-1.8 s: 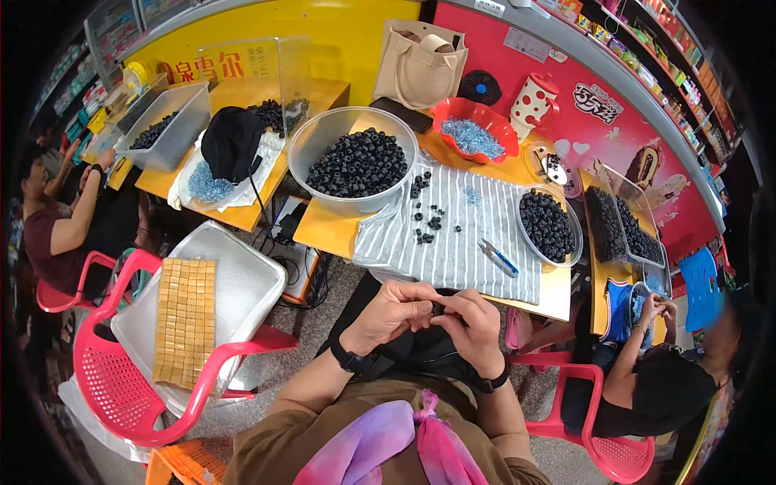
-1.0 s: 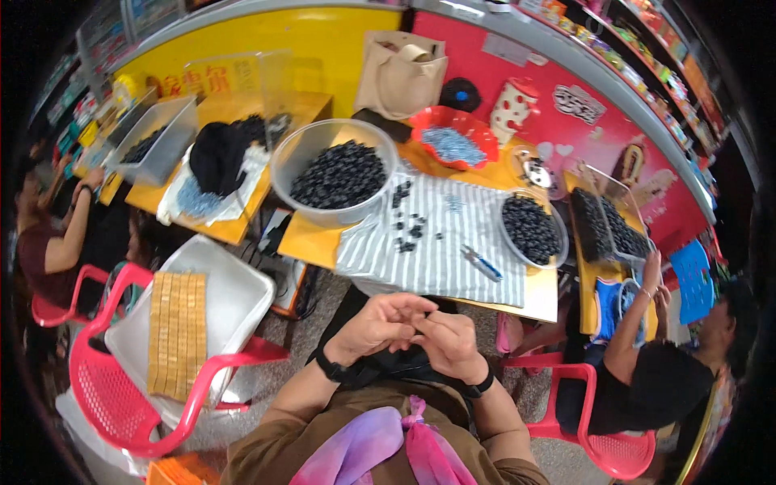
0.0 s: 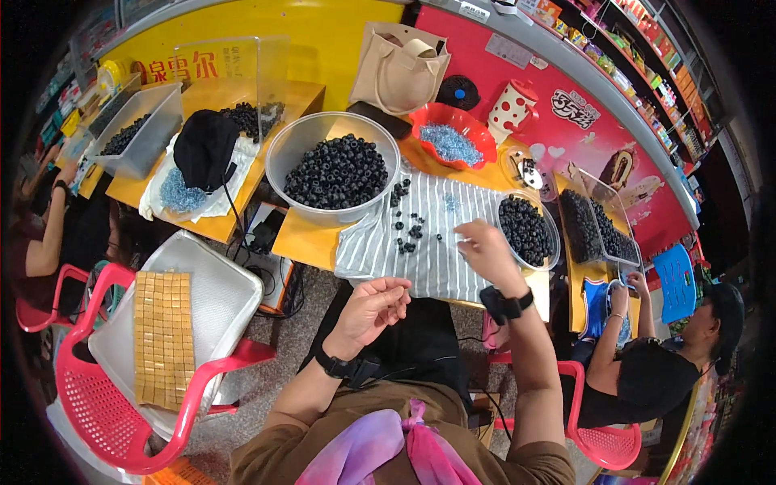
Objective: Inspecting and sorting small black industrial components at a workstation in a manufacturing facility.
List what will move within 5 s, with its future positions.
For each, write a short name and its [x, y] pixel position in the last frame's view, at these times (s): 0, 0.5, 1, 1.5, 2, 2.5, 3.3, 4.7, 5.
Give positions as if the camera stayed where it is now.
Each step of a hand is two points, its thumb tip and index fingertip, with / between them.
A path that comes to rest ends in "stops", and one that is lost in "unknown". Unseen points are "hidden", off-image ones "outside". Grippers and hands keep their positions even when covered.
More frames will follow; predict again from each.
small black plastic component: hidden hidden [397, 235] [410, 291] [389, 287] [391, 287] hidden [402, 289] [402, 290]
left hand: [399, 289]/[408, 285] [396, 283]/[405, 279] [381, 280]/[392, 275] [397, 290]/[410, 283] [381, 287]/[390, 278] [381, 288]/[391, 280] unknown
right hand: [461, 247]/[458, 232] [446, 252]/[443, 246] [402, 238]/[402, 231] [417, 296]/[416, 285] [466, 211]/[466, 210] [464, 219]/[468, 218] [431, 266]/[430, 259] [456, 263]/[450, 256] [435, 264]/[434, 254]

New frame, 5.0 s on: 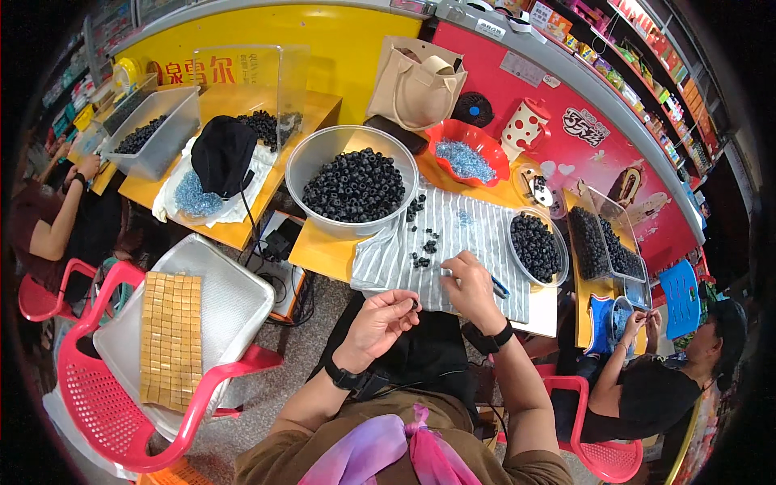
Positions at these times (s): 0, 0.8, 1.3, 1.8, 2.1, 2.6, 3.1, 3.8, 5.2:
small black plastic component: [415, 303] [437, 282] [434, 276] [404, 286] [417, 315] [428, 333] [425, 333] [419, 313] [427, 327]
tiny black cap: hidden hidden [450, 278] [460, 275] [460, 275] [460, 275] [460, 275] [440, 309] hidden
left hand: [406, 301]/[415, 295] [434, 277]/[436, 279] [435, 272]/[434, 279] [414, 291]/[421, 276] [413, 317]/[419, 300] [420, 332]/[427, 321] [419, 334]/[425, 330] [408, 308]/[418, 306] [420, 318]/[427, 316]
right hand: [447, 278]/[447, 268] [444, 284]/[448, 281] [450, 278]/[455, 277] [460, 291]/[462, 292] [448, 317]/[449, 314] [434, 338]/[439, 334] [425, 335]/[432, 328] [445, 307]/[448, 303] [425, 333]/[437, 331]

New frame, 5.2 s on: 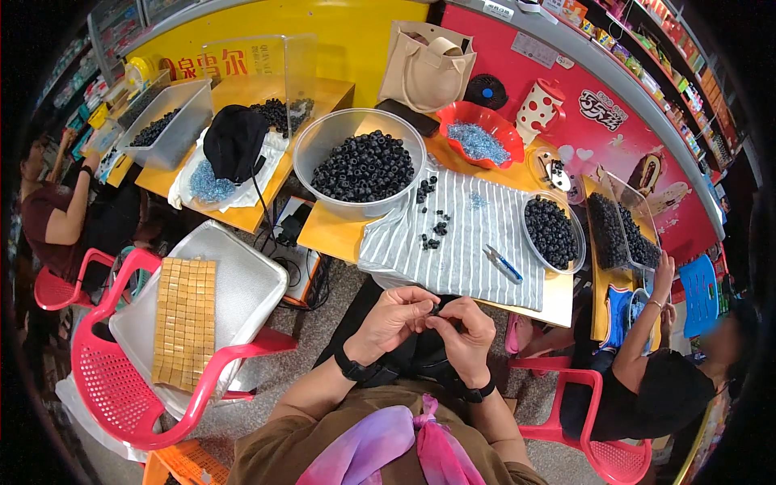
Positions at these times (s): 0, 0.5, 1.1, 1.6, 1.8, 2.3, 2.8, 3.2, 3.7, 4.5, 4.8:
small black plastic component: [434, 310] [437, 312] [440, 327] [436, 328] [436, 327] [445, 320] [518, 283] [505, 296] [468, 317] [492, 295] hidden
left hand: [427, 301]/[435, 298] [429, 306]/[439, 302] [435, 322]/[447, 300] [434, 325]/[445, 307] [433, 325]/[445, 308] [437, 316]/[448, 302] [453, 446]/[490, 432] [447, 411]/[467, 404] [463, 316]/[467, 309] [463, 314]/[469, 308] [456, 467]/[476, 467]
right hand: [432, 316]/[443, 314] [433, 321]/[447, 317] [430, 338]/[437, 317] [428, 339]/[438, 324] [429, 337]/[438, 323] [439, 331]/[442, 315] [510, 293]/[515, 280] [498, 307]/[503, 289] [461, 327]/[473, 295] [495, 302]/[496, 287] [557, 246]/[561, 232]

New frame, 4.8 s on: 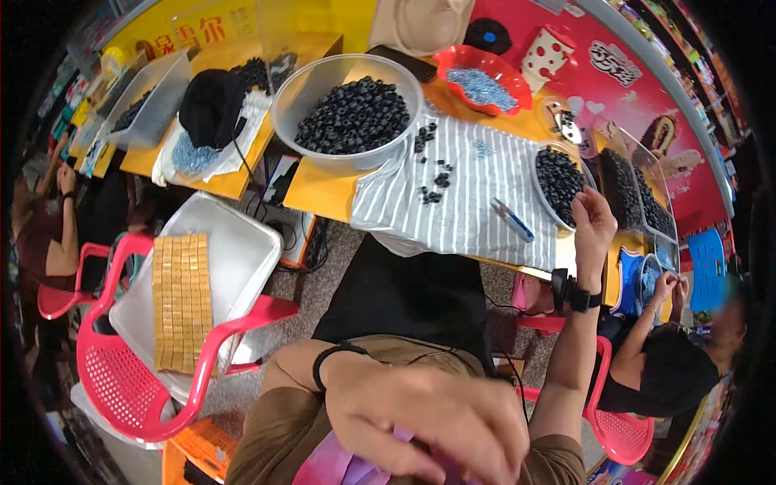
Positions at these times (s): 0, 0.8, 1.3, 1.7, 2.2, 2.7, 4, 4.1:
blue-handled snips: [512, 219] [512, 219] [512, 219] [512, 219] [512, 219] [504, 212] [490, 245] [489, 245]
small black plastic component: hidden hidden [429, 158] [450, 234] [452, 227] [448, 216] [457, 216] [455, 216]
left hand: [451, 484]/[476, 477] [398, 311]/[416, 301] [397, 259]/[407, 252] [449, 241]/[450, 230] [444, 227]/[447, 222] [441, 218]/[444, 213] [456, 220]/[458, 215] [454, 219]/[456, 215]
right hand: [570, 204]/[574, 188] [433, 154]/[428, 143] [434, 164]/[429, 156] [455, 241]/[456, 232] [471, 232]/[474, 225] [507, 227]/[506, 223] [478, 241]/[477, 240] [477, 241]/[477, 240]

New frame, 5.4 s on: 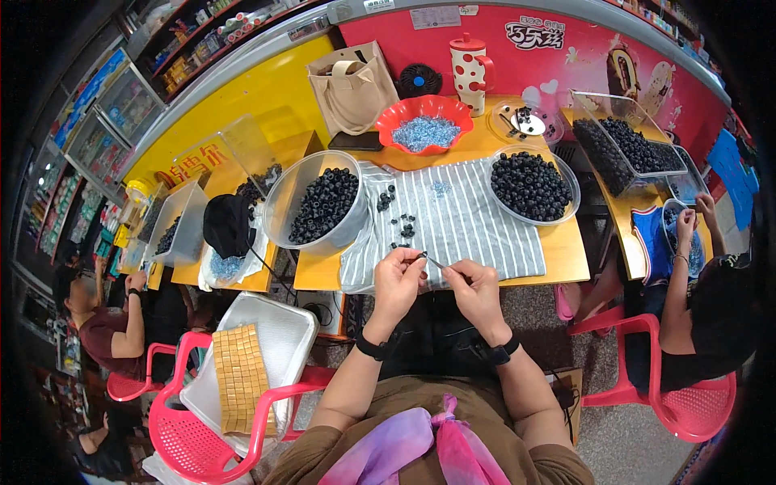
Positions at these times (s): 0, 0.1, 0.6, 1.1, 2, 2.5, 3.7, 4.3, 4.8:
blue-handled snips: [446, 269] [446, 269] [440, 265] [470, 246] [469, 255] stops
small black plastic component: [423, 255] [424, 255] [425, 257] [400, 259] [396, 291] [407, 300] [403, 300] [410, 300] [415, 310]
tiny black cap: hidden hidden hidden [433, 250] [433, 250] [433, 250] [433, 250] [423, 285] hidden
left hand: [423, 260]/[421, 254] [425, 261]/[423, 255] [423, 264]/[422, 258] [398, 261]/[399, 257] [384, 290]/[397, 281] [397, 298]/[412, 291] [394, 301]/[404, 294] [399, 301]/[408, 293] [403, 307]/[411, 300]
right hand: [446, 271]/[447, 273] [446, 269]/[446, 273] [442, 268]/[451, 277] [474, 251]/[484, 255] [416, 284]/[416, 280] [419, 304]/[417, 300] [447, 249]/[445, 243] [429, 286]/[431, 279] [421, 316]/[424, 310]

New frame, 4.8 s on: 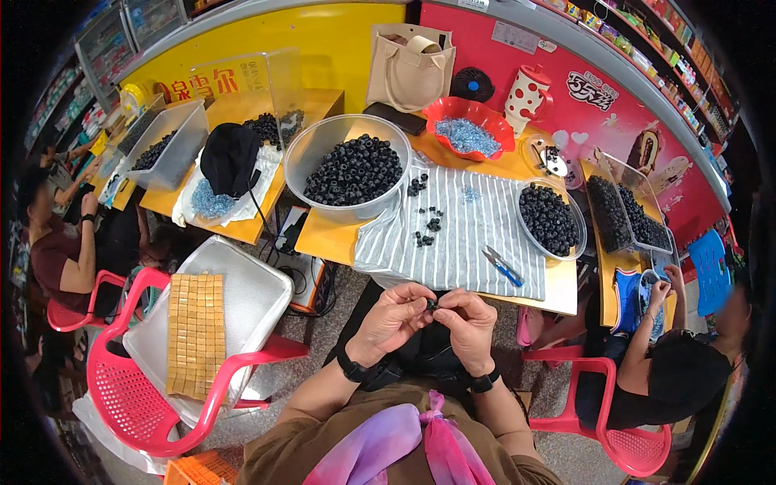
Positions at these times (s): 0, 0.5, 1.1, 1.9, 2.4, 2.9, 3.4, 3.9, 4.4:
small black plastic component: [432, 304] [431, 313] [435, 329] hidden hidden hidden hidden hidden hidden
bunch of small black components: [417, 184] [417, 184] [417, 184] [417, 184] [417, 184] [427, 188] [424, 202] [429, 224] [429, 224]
left hand: [420, 299]/[429, 293] [424, 305]/[432, 300] [432, 320]/[441, 300] [417, 291]/[429, 290] [412, 285]/[423, 284] [391, 282]/[403, 279] [384, 279]/[394, 277] [390, 277]/[398, 276] [399, 281]/[408, 279]
right hand: [437, 312]/[442, 307] [428, 323]/[440, 315] [429, 339]/[434, 316] [536, 263]/[540, 262] [520, 234]/[521, 224] [429, 193]/[422, 176] [431, 205]/[423, 195] [428, 199]/[427, 190] [456, 246]/[456, 237]

